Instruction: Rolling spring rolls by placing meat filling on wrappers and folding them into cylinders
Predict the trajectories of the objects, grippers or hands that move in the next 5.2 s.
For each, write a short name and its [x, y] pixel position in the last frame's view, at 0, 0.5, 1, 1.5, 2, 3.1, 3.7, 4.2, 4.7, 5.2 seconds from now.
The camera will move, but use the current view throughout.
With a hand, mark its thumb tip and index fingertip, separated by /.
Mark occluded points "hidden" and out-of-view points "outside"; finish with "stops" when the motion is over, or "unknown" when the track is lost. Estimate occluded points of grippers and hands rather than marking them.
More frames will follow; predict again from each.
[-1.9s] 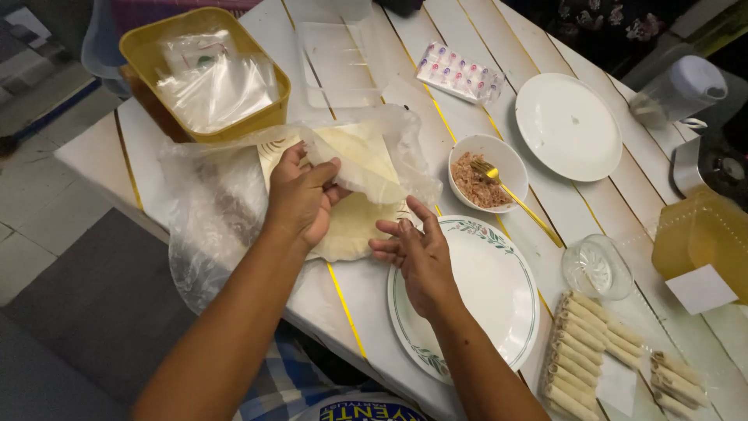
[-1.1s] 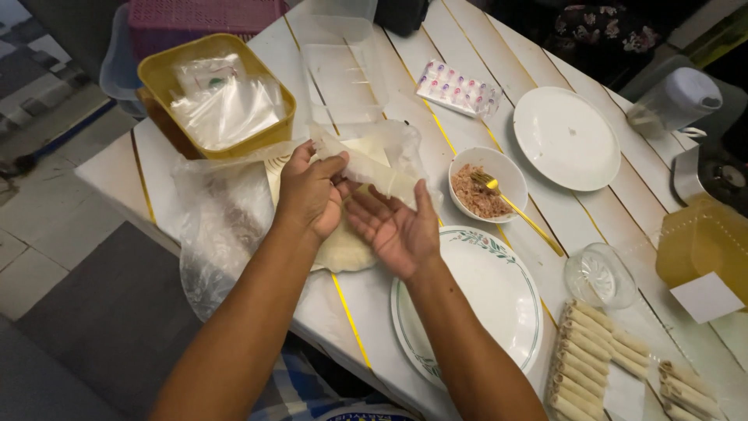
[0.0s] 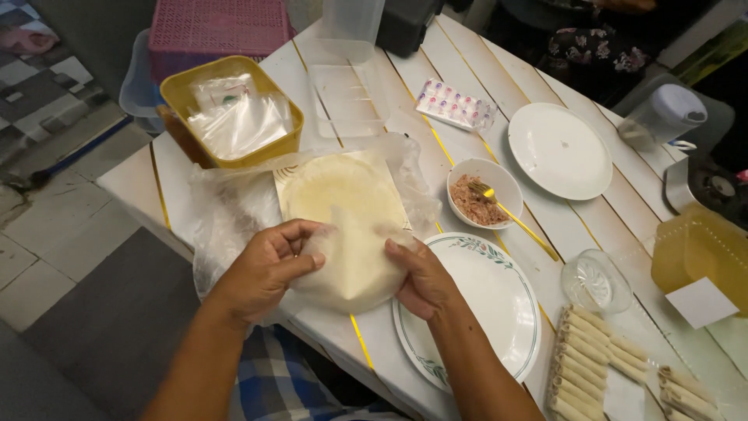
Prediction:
thin round spring roll wrapper: [354, 261] [366, 253] [393, 279] [399, 262] [373, 276] [405, 285] [408, 280] [409, 287] [410, 290] [411, 307]
thin round spring roll wrapper: [354, 261] [366, 253] [393, 279] [399, 262] [373, 276] [405, 285] [408, 280] [409, 287] [410, 290] [411, 307]
left hand: [325, 259]/[333, 231] [330, 266]/[336, 244] [354, 244]/[356, 245] [367, 249]/[367, 253] [371, 248]/[374, 250] [411, 267]/[413, 268] [417, 273]/[419, 272] [416, 279]/[421, 277] [416, 278]/[420, 275] [415, 281]/[408, 277]
right hand: [383, 238]/[372, 225] [415, 258]/[412, 249] [437, 252]/[434, 251] [429, 234]/[430, 223] [389, 266]/[393, 242] [421, 272]/[422, 254] [423, 272]/[434, 246] [430, 270]/[437, 248] [427, 270]/[434, 249] [422, 284]/[430, 257]

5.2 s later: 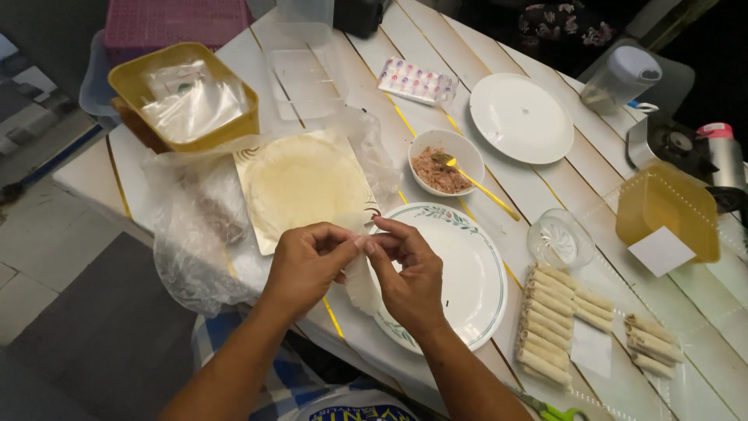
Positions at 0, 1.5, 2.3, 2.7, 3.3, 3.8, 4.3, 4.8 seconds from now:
thin round spring roll wrapper: [360, 269] [355, 280] [337, 283] [350, 279] [393, 297] [385, 288] [404, 291] [419, 290]
thin round spring roll wrapper: [360, 269] [355, 280] [337, 283] [350, 279] [393, 297] [382, 291] [398, 291] [415, 290]
left hand: [363, 243]/[358, 241] [357, 239]/[355, 239] [340, 249]/[341, 246] [366, 254]/[365, 248] [409, 284]/[406, 279] [389, 294]/[390, 295] [389, 298]/[390, 284] [413, 301]/[414, 287]
right hand: [368, 244]/[375, 218] [389, 249]/[382, 235] [376, 242]/[378, 219] [399, 216]/[388, 203] [419, 250]/[419, 233] [410, 263]/[410, 237] [435, 271]/[435, 236] [448, 271]/[449, 243]

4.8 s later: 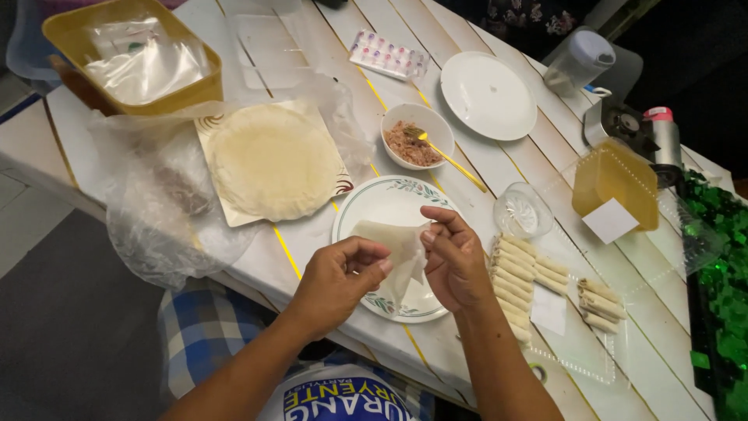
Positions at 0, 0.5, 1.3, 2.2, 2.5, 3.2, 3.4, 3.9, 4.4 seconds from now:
thin round spring roll wrapper: [395, 257] [384, 253] [372, 248] [349, 250] [348, 254] [349, 259] [346, 261] [356, 260] [352, 267]
thin round spring roll wrapper: [390, 257] [378, 253] [368, 248] [347, 250] [345, 254] [346, 259] [343, 262] [351, 260] [345, 267]
left hand: [389, 267]/[389, 254] [371, 246]/[369, 236] [362, 233]/[365, 225] [314, 251]/[312, 235] [312, 255]/[308, 240] [313, 260]/[312, 266] [321, 258]/[320, 264] [351, 264]/[347, 271] [324, 232]/[336, 242]
right hand: [423, 238]/[423, 212] [403, 247]/[404, 213] [384, 280]/[385, 245] [340, 287]/[343, 259] [327, 306]/[326, 293] [323, 314]/[322, 299] [337, 298]/[345, 269] [365, 253]/[371, 237] [365, 258]/[375, 256]

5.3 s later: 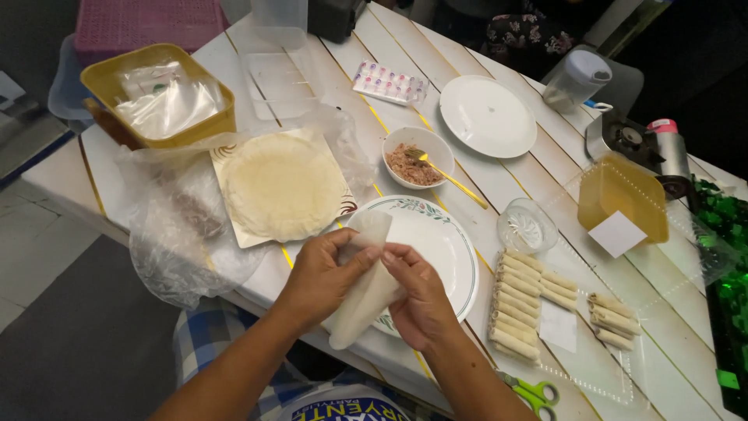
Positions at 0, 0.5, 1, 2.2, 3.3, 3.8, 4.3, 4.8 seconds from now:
thin round spring roll wrapper: [365, 281] [369, 253] [374, 255] [400, 286] [404, 304] [374, 309] [387, 266] [349, 221]
thin round spring roll wrapper: [358, 278] [342, 255] [330, 235] [228, 248] [289, 185] [281, 180] stops
left hand: [376, 249]/[378, 252] [349, 223]/[350, 226] [314, 208]/[314, 211] [242, 219]/[245, 217] [287, 188]/[271, 162] [363, 288]/[372, 284] [356, 250]/[352, 250] [359, 203]/[369, 191]
right hand: [386, 256]/[385, 251] [406, 236]/[406, 228] [401, 231]/[417, 215] [408, 265]/[420, 239] [396, 293]/[391, 267] [379, 308]/[365, 273] [387, 272]/[387, 222] [400, 267]/[412, 205]

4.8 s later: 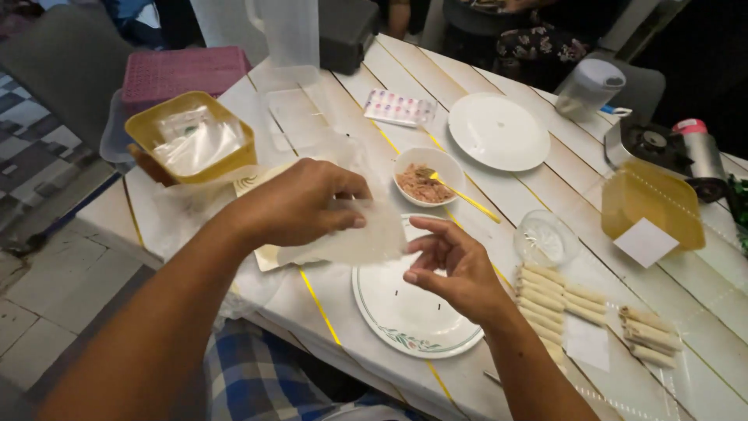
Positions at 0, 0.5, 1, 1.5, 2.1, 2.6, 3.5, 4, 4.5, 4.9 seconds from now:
thin round spring roll wrapper: [351, 237] [348, 252] [378, 229] [381, 235] [379, 272] [380, 285] [411, 287] [415, 280] stops
left hand: [359, 220]/[369, 208] [362, 227]/[375, 216] [364, 253]/[363, 238] [369, 231]/[365, 222] [385, 251]/[395, 249] [383, 263]/[389, 263] [397, 261]/[396, 253] [404, 247]/[405, 242] [404, 244]/[407, 238] [405, 240]/[414, 230]
right hand: [405, 279]/[414, 220] [376, 227]/[376, 202] [391, 211]/[392, 203] [416, 247]/[421, 233] [418, 271]/[414, 246] [397, 286]/[399, 261] [446, 282]/[447, 280] [455, 275]/[456, 271] [458, 272]/[457, 270] [465, 273]/[463, 271]

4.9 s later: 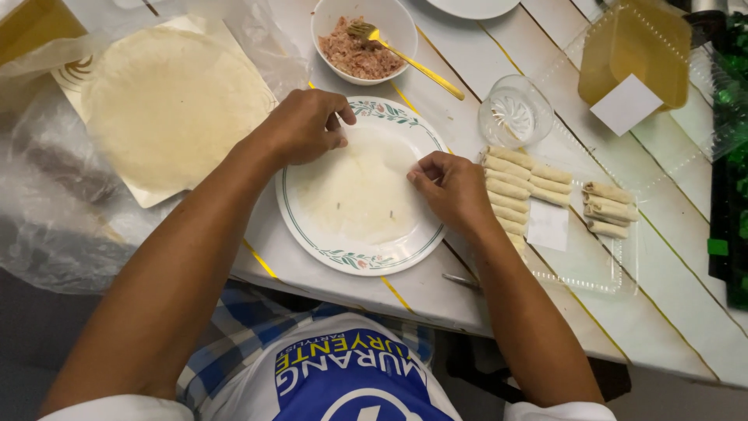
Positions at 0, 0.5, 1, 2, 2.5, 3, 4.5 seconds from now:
gold fork: [407, 60] [407, 60] [407, 60] [407, 60] [407, 60] [407, 60] [423, 30]
left hand: [338, 141]/[349, 125] [340, 140]/[350, 122] [344, 141]/[354, 123] [327, 123]/[331, 104] [309, 131]/[312, 107] [269, 162]/[261, 143] [281, 204]/[277, 187]
right hand: [418, 175]/[415, 172] [422, 177]/[421, 172] [422, 177]/[423, 170] [424, 179]/[425, 168] [425, 179]/[426, 167] [421, 183]/[426, 167] [447, 50]/[440, 33]

